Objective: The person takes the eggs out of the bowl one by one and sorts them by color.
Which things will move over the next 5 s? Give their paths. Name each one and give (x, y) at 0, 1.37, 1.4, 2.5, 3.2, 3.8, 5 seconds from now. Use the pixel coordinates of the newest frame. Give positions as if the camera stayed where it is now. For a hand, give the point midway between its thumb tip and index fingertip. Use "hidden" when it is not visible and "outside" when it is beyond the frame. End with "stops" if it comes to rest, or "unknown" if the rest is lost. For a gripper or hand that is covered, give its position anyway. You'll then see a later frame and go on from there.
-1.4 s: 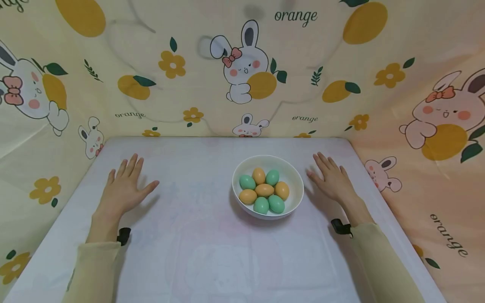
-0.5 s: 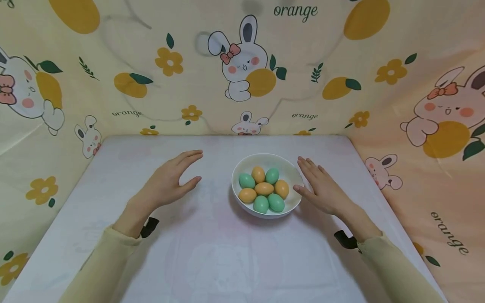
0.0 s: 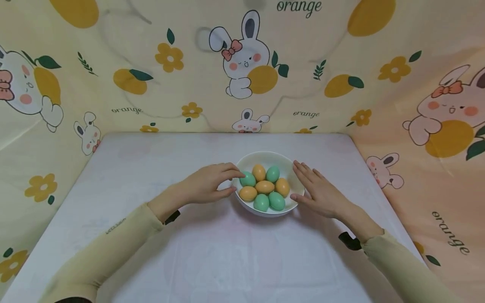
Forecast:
orange egg: (248, 194) (250, 192) (250, 192) (242, 176) (195, 160) (168, 166) (163, 171)
left hand: (244, 184) (257, 197) (257, 197) (250, 177) (203, 163) (174, 168) (170, 171)

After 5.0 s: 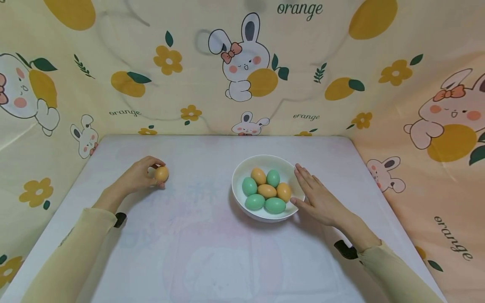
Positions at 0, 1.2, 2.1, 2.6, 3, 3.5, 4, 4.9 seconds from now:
orange egg: (267, 191) (267, 191) (267, 191) (269, 193) (269, 195) (268, 195) (267, 192) (262, 180)
left hand: (169, 175) (213, 155) (272, 182) (277, 192) (277, 196) (276, 196) (275, 194) (269, 182)

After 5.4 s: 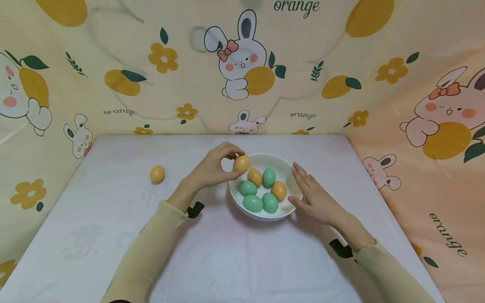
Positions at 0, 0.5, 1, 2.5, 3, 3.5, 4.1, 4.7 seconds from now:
orange egg: (241, 163) (211, 156) (187, 158) (173, 170) stops
left hand: (247, 164) (217, 156) (195, 159) (180, 169) (185, 160) (209, 155) (247, 168) (262, 176)

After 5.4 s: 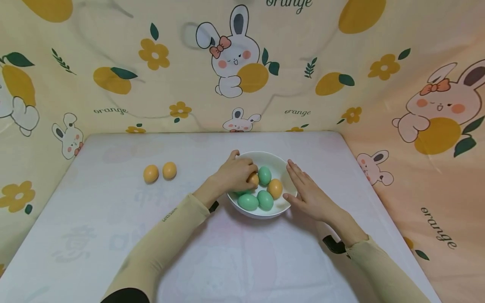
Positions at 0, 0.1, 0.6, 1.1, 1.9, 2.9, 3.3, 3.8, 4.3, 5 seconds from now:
orange egg: (252, 179) (252, 179) (252, 178) (253, 172) (227, 153) (191, 163) (186, 167) (183, 170) stops
left hand: (261, 180) (260, 180) (260, 179) (261, 173) (234, 154) (197, 163) (193, 167) (191, 169) (191, 169) (192, 166)

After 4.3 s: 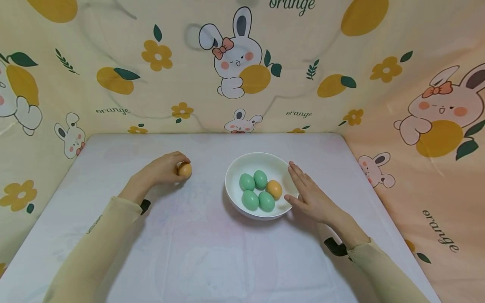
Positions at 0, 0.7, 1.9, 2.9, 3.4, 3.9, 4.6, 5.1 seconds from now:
left hand: (192, 170) (194, 166) (258, 170) (282, 186) (284, 189) (282, 193) (282, 193) (281, 188)

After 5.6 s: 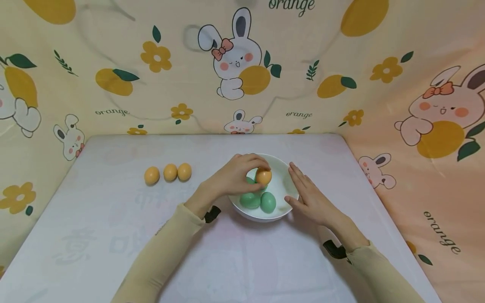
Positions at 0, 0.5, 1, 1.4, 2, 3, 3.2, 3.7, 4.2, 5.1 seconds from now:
orange egg: (264, 176) (240, 162) (213, 157) (204, 162) (200, 169) stops
left hand: (271, 178) (246, 164) (219, 159) (210, 162) (206, 169) (205, 172) (205, 171) (214, 161) (242, 165) (270, 179)

